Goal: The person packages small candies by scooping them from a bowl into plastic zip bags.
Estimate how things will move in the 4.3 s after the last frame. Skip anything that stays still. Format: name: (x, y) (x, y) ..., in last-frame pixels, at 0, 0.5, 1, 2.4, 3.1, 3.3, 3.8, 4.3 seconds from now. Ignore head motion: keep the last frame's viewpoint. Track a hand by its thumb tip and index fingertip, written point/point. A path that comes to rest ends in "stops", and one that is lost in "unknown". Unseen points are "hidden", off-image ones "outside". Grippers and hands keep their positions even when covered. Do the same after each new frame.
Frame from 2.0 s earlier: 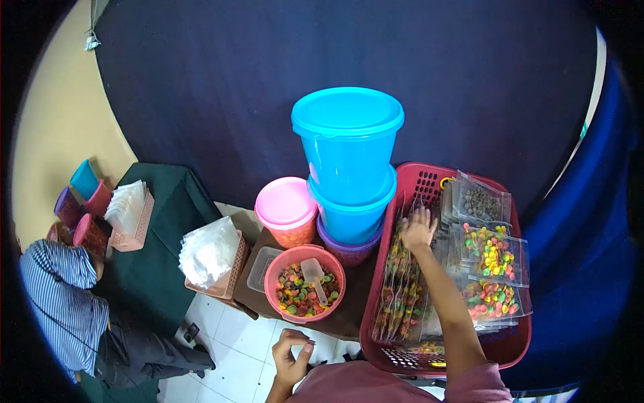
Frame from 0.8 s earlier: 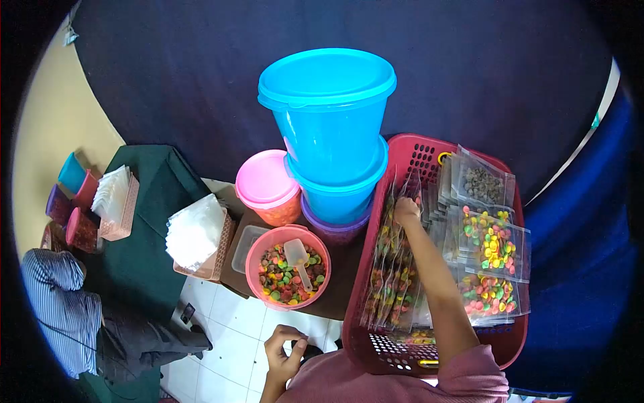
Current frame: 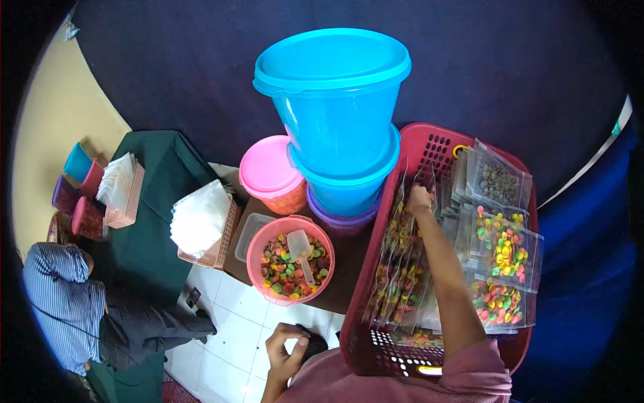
left hand: (306, 339)/(303, 337) (308, 338)/(305, 337) (393, 352)/(395, 344) (234, 338)/(232, 334) (164, 327)/(164, 326) (161, 317)/(161, 316) (138, 277)/(138, 276) (147, 248)/(147, 246)
right hand: (411, 202)/(414, 195) (413, 194)/(416, 189) (399, 194)/(406, 193) (418, 247)/(415, 245) (179, 274)/(180, 268) (184, 250)/(182, 245) (201, 230)/(193, 214) (198, 223)/(197, 219)

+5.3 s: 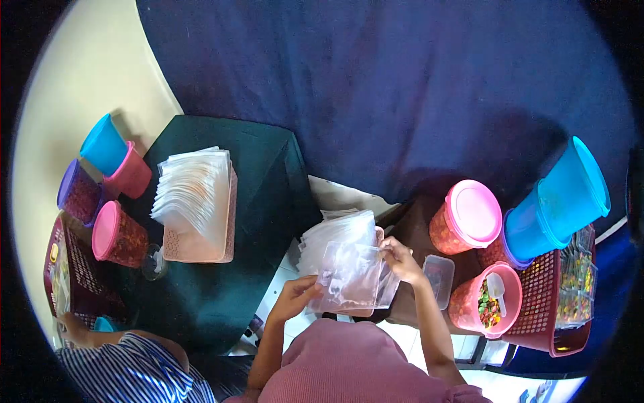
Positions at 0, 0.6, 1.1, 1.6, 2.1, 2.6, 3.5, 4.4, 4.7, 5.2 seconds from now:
clear plastic zip bag: (349, 276) (319, 265) (320, 264) (363, 281) (449, 307) (477, 308) (481, 301) (473, 314) (473, 319) (427, 327)
left hand: (320, 287)/(325, 281) (322, 295)/(313, 300) (328, 296)/(317, 302) (360, 316)/(345, 284) (456, 336)/(464, 282) (470, 339)/(497, 287) (482, 325)/(491, 278) (472, 338)/(479, 293) (469, 344)/(476, 302) (433, 348)/(422, 306)
right hand: (383, 253)/(381, 250) (321, 292)/(330, 280) (324, 295)/(332, 271) (373, 291)/(372, 270) (449, 308)/(445, 292) (478, 305)/(475, 284) (483, 320)/(479, 314) (485, 343)/(480, 328) (489, 340)/(481, 322) (497, 300)/(506, 288)

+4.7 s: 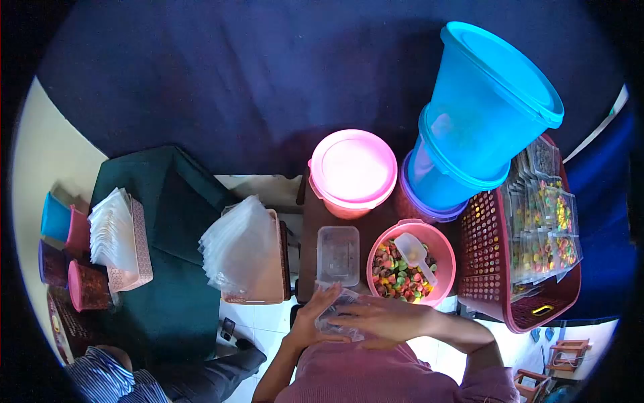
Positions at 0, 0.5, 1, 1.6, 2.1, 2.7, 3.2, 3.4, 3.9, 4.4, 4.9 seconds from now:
clear plastic zip bag: (339, 311) (286, 320) (295, 332) (369, 334) (378, 330) (369, 326) (378, 327) (377, 329) (381, 331) (376, 323) (374, 323)
small translucent plastic scoop: (414, 254) (413, 251) (420, 248) (398, 247) (395, 263) (390, 271) (428, 261) (428, 260) (418, 243) (406, 248) (427, 276)
left hand: (348, 340)/(340, 289) (300, 343)/(269, 298) (307, 357)/(280, 314) (363, 355)/(373, 310) (379, 350)/(382, 304) (370, 343)/(384, 301) (378, 346)/(386, 298) (383, 346)/(383, 292) (384, 348)/(386, 297) (373, 344)/(382, 282) (373, 343)/(382, 297)
right hand: (360, 342)/(333, 320) (415, 267)/(426, 250) (424, 266)/(428, 244) (415, 249)/(410, 239) (410, 263)/(404, 252) (407, 272)/(400, 263) (444, 267)/(441, 254) (446, 261)/(438, 252) (431, 255)/(426, 235) (417, 260)/(419, 253) (447, 279)/(435, 272)

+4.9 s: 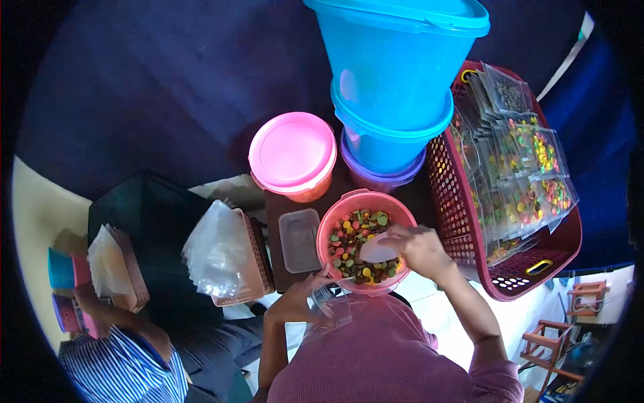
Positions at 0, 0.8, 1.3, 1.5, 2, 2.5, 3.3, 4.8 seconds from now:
small translucent plastic scoop: (379, 249) (369, 243) (366, 249) (360, 234) (366, 245) (374, 253) (364, 247) (369, 215)
left hand: (329, 327)/(333, 278) (332, 330)/(333, 278) (326, 328)/(327, 263) (331, 327)/(328, 263) (337, 325)/(325, 259) (332, 325)/(323, 257) (332, 331)/(329, 273) (337, 334)/(336, 284)
right hand: (402, 250)/(387, 244) (381, 248)/(374, 242) (382, 253)/(377, 246) (376, 241)/(365, 228) (377, 247)/(375, 244) (380, 253)/(375, 247) (381, 249)/(381, 241) (388, 227)/(380, 210)

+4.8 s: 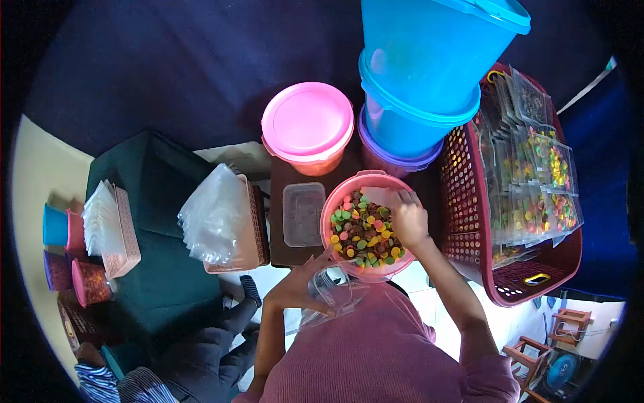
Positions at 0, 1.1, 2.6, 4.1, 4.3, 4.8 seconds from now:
clear plastic zip bag: (331, 295) (316, 291) (300, 245) (289, 248) (285, 251) (303, 273)
small translucent plastic scoop: (379, 196) (347, 229) (358, 241) (377, 192) (372, 196) (377, 205)
left hand: (332, 316)/(337, 262) (319, 311)/(326, 255) (348, 280)/(324, 212) (316, 285)/(299, 215) (313, 288)/(296, 219) (326, 303)/(298, 242)
right hand: (398, 211)/(392, 193) (365, 228)/(358, 221) (388, 248)/(388, 234) (400, 195)/(388, 197) (382, 200)/(380, 200) (394, 188)/(392, 194)

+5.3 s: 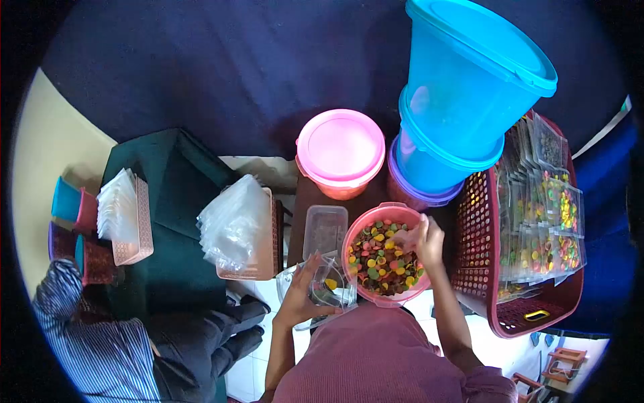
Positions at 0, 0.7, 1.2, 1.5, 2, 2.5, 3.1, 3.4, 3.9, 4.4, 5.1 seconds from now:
clear plastic zip bag: (321, 286) (312, 256) (317, 271) (323, 283) (322, 274) (342, 262) (344, 270) (344, 270) (331, 265) (339, 270) (325, 278)
small translucent plastic scoop: (406, 239) (388, 250) (383, 264) (383, 270) (392, 261) (378, 262) (399, 269) (415, 253) (395, 247) stops
left hand: (339, 314)/(318, 254) (321, 293)/(315, 229) (328, 306)/(312, 242) (334, 315)/(314, 256) (339, 305)/(325, 243) (373, 295)/(362, 231) (379, 298)/(359, 238) (377, 299)/(358, 238) (379, 296)/(373, 236) (307, 268)/(284, 246) (288, 303)/(300, 265)
right hand: (423, 216)/(420, 222) (410, 216)/(406, 221) (396, 223)/(390, 233) (391, 228)/(389, 238) (426, 218)/(413, 235) (433, 237)/(416, 248) (427, 273)/(426, 272) (425, 265)/(429, 262) (380, 287)/(375, 274) (383, 288)/(379, 279) (368, 296)/(362, 284)

